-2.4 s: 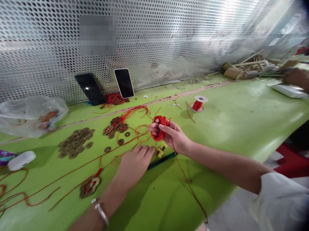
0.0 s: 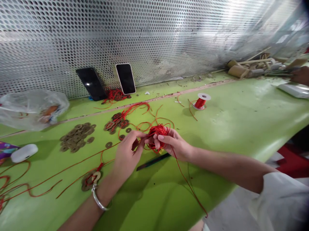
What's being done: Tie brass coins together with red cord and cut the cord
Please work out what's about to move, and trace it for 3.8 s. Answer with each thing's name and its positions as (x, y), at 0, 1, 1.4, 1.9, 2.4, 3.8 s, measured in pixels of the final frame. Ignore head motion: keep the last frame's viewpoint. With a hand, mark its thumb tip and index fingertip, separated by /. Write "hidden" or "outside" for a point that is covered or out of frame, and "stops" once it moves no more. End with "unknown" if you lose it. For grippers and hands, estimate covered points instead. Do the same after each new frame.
coiled bundle of red cord: (157, 138) (155, 138) (158, 140) (157, 150) (164, 155) (156, 142)
small dark thread snips: (144, 138) (142, 145) (145, 145) (142, 147) (143, 151) hidden
left hand: (143, 140)/(146, 140) (153, 141)/(150, 136) (155, 144)/(156, 138) (152, 151)/(154, 142) (159, 153)/(157, 151) (152, 145)/(148, 152)
right hand: (159, 137)/(156, 140) (154, 143)/(153, 143) (158, 140)/(157, 143) (156, 147)/(167, 156) (167, 137)/(162, 169) (157, 154)/(155, 157)

